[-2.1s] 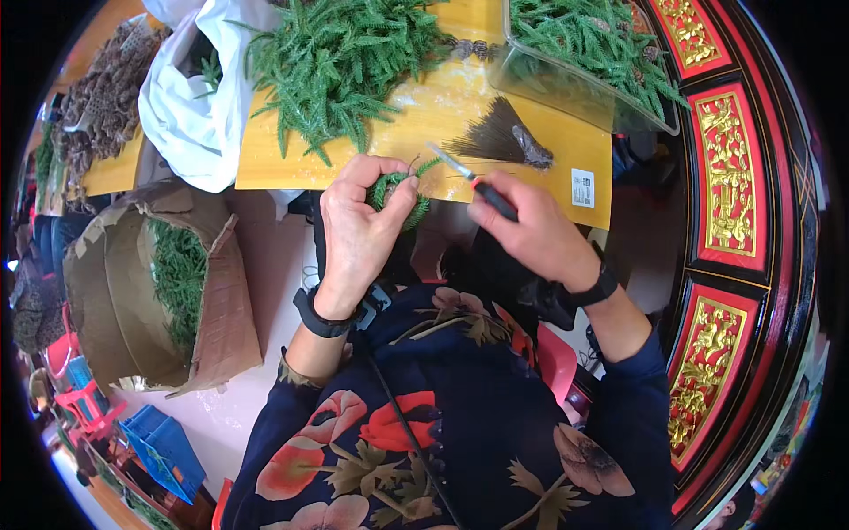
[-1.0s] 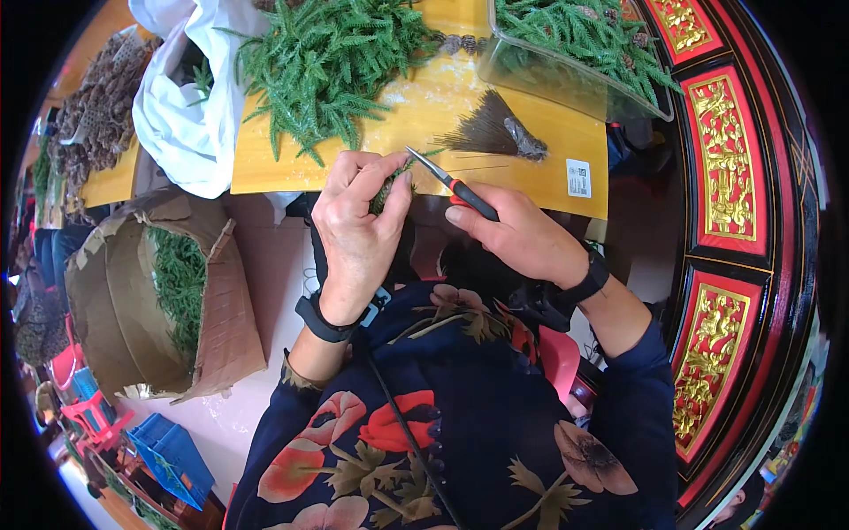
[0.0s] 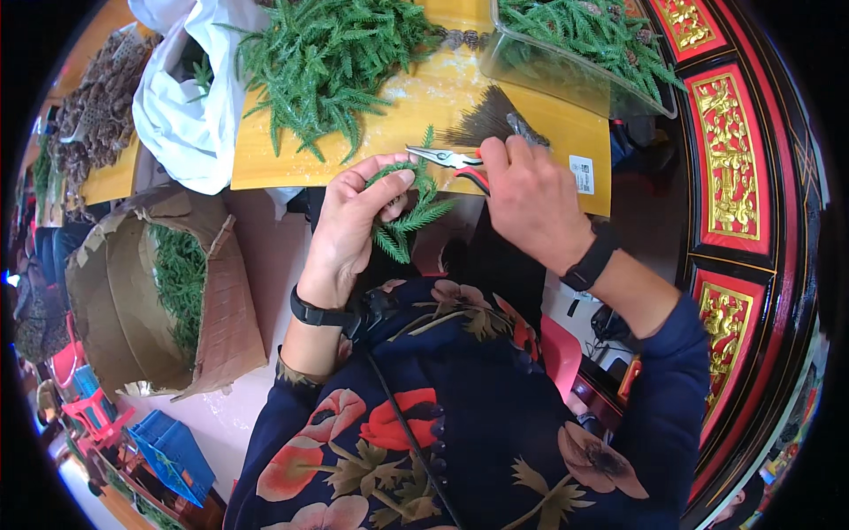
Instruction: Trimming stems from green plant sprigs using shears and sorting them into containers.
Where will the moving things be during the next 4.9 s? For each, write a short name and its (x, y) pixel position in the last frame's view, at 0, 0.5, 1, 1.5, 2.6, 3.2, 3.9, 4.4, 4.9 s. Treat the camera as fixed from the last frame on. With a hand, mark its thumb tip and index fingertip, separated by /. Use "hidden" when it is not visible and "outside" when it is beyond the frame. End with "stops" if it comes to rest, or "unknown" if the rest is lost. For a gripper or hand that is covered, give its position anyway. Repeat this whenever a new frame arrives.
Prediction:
red and black needle-nose pliers: (464, 164) (471, 164) (470, 177) (469, 183) (458, 187) (466, 189) (662, 34) (585, 137) (572, 126)
green pine sprig with wired cone: (409, 201) (402, 191) (409, 193) (415, 200) (413, 200) (420, 205) (630, 54) hidden hidden
left hand: (408, 177)/(414, 163) (397, 171)/(403, 153) (404, 180)/(406, 156) (410, 184)/(414, 160) (410, 181)/(414, 158) (419, 195)/(420, 164) (429, 245)/(443, 186) (444, 460)/(491, 406) (518, 426)/(532, 402)
right hand: (492, 171)/(498, 163) (503, 193)/(489, 172) (493, 218)/(467, 202) (489, 221)/(464, 205) (476, 213)/(478, 205) (478, 213)/(482, 208) (640, 47)/(638, 35) (574, 148)/(595, 134) (563, 125)/(580, 104)

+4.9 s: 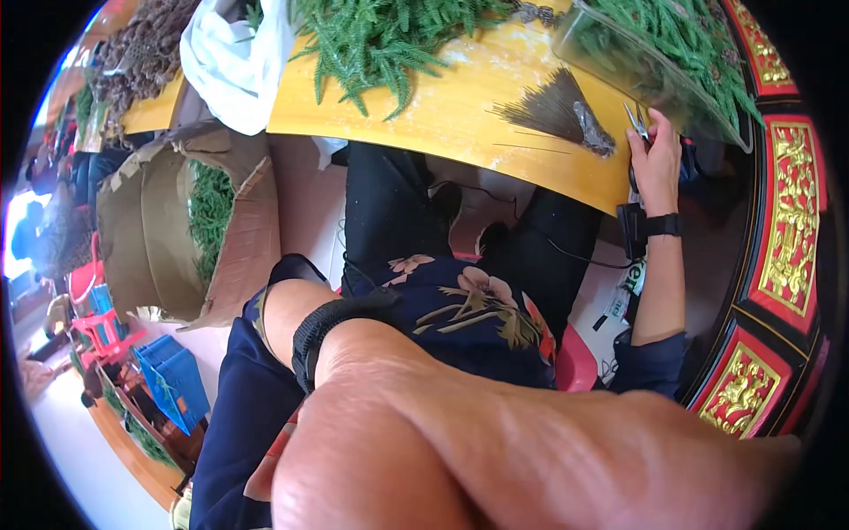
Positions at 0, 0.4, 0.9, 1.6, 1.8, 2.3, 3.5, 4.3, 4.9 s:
small brown pine cone: hidden hidden hidden hidden hidden (442, 113) (446, 122) (455, 122) (472, 114)
thin brown wire: hidden hidden hidden hidden hidden hidden (509, 147) (501, 186) (517, 127)
left hand: (496, 478)/(524, 447) (630, 441)/(616, 437) (577, 141)/(576, 140) (533, 32)/(523, 25) (517, 47)/(507, 43) (441, 104)/(442, 98) (439, 120)/(442, 104) (453, 131)/(458, 98) (455, 115)/(472, 86)
right hand: (633, 130)/(655, 112) (628, 121)/(638, 101) (549, 112)/(553, 102) (553, 115)/(551, 115) (553, 121)/(550, 120) (562, 120)/(563, 118) (513, 178)/(522, 154) (523, 189)/(521, 180) (537, 153)/(541, 130)

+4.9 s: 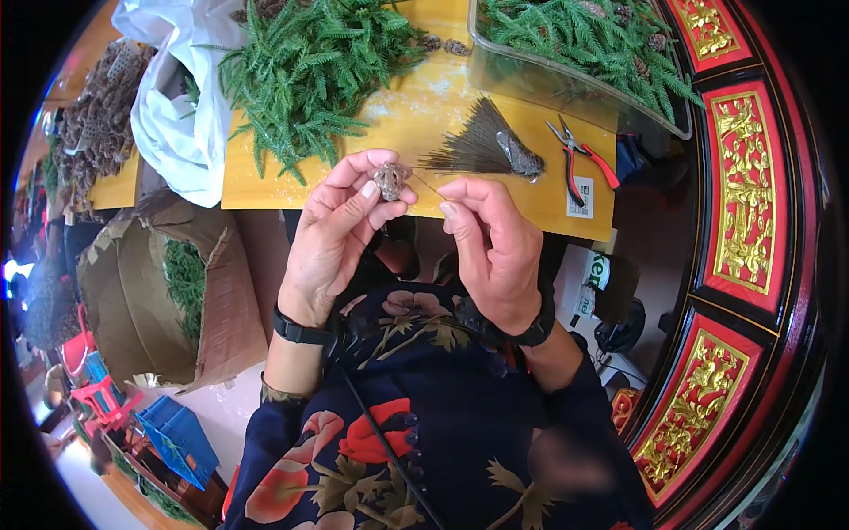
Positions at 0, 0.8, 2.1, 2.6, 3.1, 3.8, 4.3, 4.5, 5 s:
small brown pine cone: (390, 180) (401, 183) (389, 192) (391, 200) (393, 200) (395, 205) (399, 234) (393, 226) (401, 231)
thin brown wire: (430, 187) (423, 191) (403, 195) (396, 202) (397, 201) (390, 199) (395, 214) (391, 198) (383, 199)
left hand: (374, 186)/(387, 151) (381, 184)/(399, 157) (360, 183)/(389, 165) (357, 194)/(390, 178) (365, 192)/(392, 178) (360, 189)/(390, 184) (379, 204)/(407, 209) (381, 204)/(400, 196) (396, 214)/(394, 189)
right hand: (453, 207)/(452, 186) (434, 198)/(441, 167) (426, 201)/(427, 199) (425, 216)/(425, 208) (428, 220)/(428, 209) (439, 197)/(439, 192) (442, 213)/(441, 209) (438, 209)/(436, 205) (402, 208)/(396, 206)

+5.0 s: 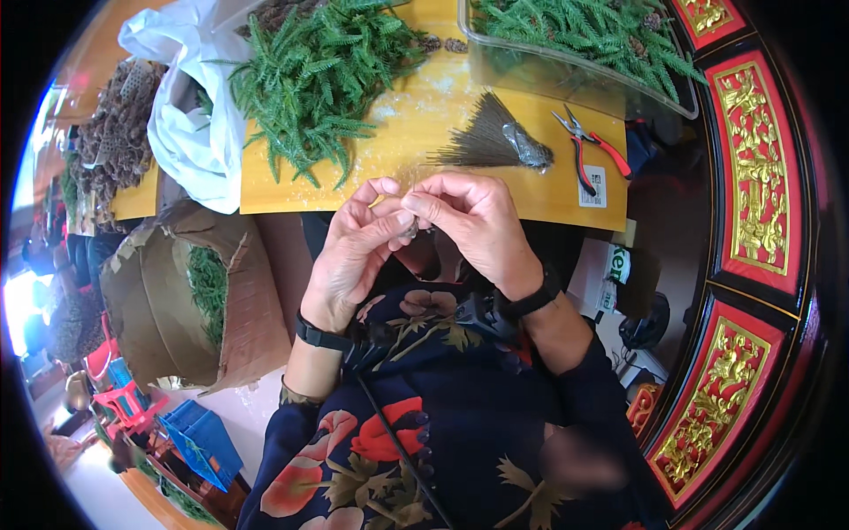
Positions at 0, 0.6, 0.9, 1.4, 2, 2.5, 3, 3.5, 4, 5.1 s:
small brown pine cone: (410, 227) (430, 222) (431, 214) (433, 200) (436, 184) (442, 202) (425, 176) (437, 182) (486, 194) (495, 196)
thin brown wire: (391, 196) hidden hidden hidden hidden hidden (447, 162) hidden hidden hidden
left hand: (403, 209)/(402, 186) (429, 210)/(440, 215) (445, 214)/(451, 215) (447, 215)/(452, 219) (446, 191)/(438, 189) (431, 195)/(447, 205) (441, 177)/(440, 172) (441, 186)/(425, 167) (280, 131)/(265, 131) (300, 140)/(289, 135)
right hand: (410, 203)/(405, 202) (448, 198)/(452, 201) (464, 219)/(464, 211) (479, 219)/(463, 205) (479, 182)/(472, 167) (469, 194)/(449, 187) (450, 175)/(450, 165) (459, 172)/(453, 169) (510, 186)/(505, 183) (517, 191)/(511, 188)

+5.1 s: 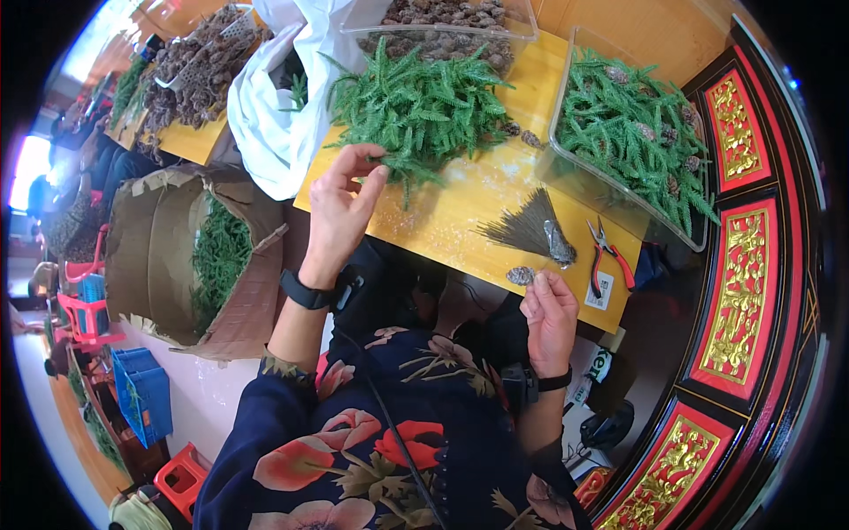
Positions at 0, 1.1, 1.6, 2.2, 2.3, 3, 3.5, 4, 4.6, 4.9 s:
small brown pine cone: (521, 276) (488, 285) (521, 264) (493, 291) (495, 298) (485, 291) (485, 285) (474, 291) (501, 284) (495, 276)
thin brown wire: hidden hidden (551, 247) hidden hidden hidden hidden hidden (500, 253) (493, 250)
green pine sprig: (405, 167) (473, 266) (480, 223) (493, 239) (489, 262) (485, 248) (487, 255) (478, 261) (476, 268) (470, 267)
left hand: (387, 169)/(378, 160) (445, 252)/(443, 243) (465, 235)/(435, 227) (467, 224)/(465, 202) (477, 236)/(492, 218) (477, 248)/(474, 243) (477, 253)/(477, 252) (473, 249)/(473, 249) (473, 252)/(473, 244) (466, 246)/(465, 242)
right hand: (541, 277)/(537, 273) (506, 276)/(503, 278) (536, 263)/(536, 262) (508, 279)/(512, 275) (504, 292)/(509, 288) (503, 287)/(508, 283) (501, 275)/(508, 272) (484, 287)/(493, 284) (518, 267)/(523, 263) (509, 258)/(512, 250)

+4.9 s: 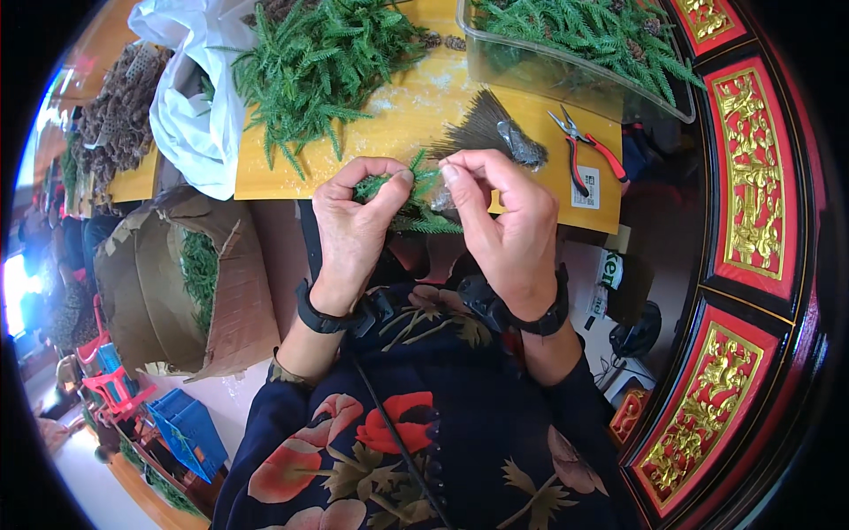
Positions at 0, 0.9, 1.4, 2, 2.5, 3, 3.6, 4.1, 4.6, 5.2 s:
small brown pine cone: (442, 200) (422, 207) (428, 213) (437, 202) (440, 197) (434, 204) (427, 213) (432, 212) (428, 222) (436, 221)
green pine sprig: (414, 199) (406, 177) (418, 187) (414, 186) (418, 185) (413, 191) (413, 193) (418, 192) (436, 215) (432, 217)
left hand: (406, 177)/(404, 173) (388, 162)/(394, 158) (401, 172)/(410, 187) (397, 173)/(407, 169) (426, 192)/(423, 181) (419, 200)/(409, 185) (416, 197)/(415, 188) (419, 200)/(418, 188) (420, 201)/(426, 193) (429, 208)/(431, 197)
right hand: (451, 173)/(453, 164) (431, 183)/(433, 177) (436, 189)/(440, 183) (422, 210)/(441, 185) (435, 199)/(449, 143) (438, 210)/(452, 161) (427, 215)/(442, 172) (424, 224)/(463, 171) (442, 182)/(445, 163) (451, 184)/(449, 174)

